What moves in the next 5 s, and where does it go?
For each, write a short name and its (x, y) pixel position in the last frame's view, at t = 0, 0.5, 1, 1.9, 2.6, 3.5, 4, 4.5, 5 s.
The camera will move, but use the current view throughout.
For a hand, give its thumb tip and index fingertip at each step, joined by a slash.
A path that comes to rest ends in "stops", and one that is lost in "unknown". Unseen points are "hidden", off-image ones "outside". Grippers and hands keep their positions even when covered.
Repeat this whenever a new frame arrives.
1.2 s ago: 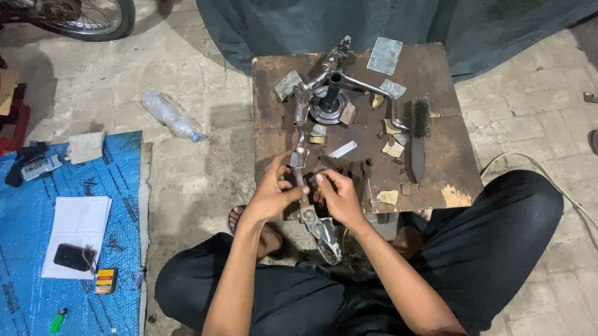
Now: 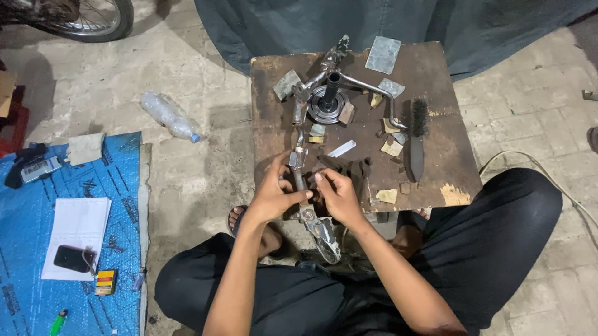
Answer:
left hand: (314, 195)/(293, 151) (312, 197)/(291, 152) (311, 198)/(291, 152) (309, 188)/(291, 153) (306, 188)/(288, 158) (300, 182)/(291, 155) stops

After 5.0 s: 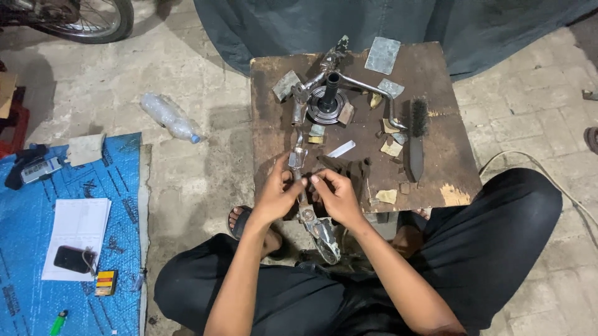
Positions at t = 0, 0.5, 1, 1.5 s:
left hand: (304, 182)/(290, 154) (300, 180)/(290, 155) (311, 200)/(291, 152) (298, 177)/(290, 155)

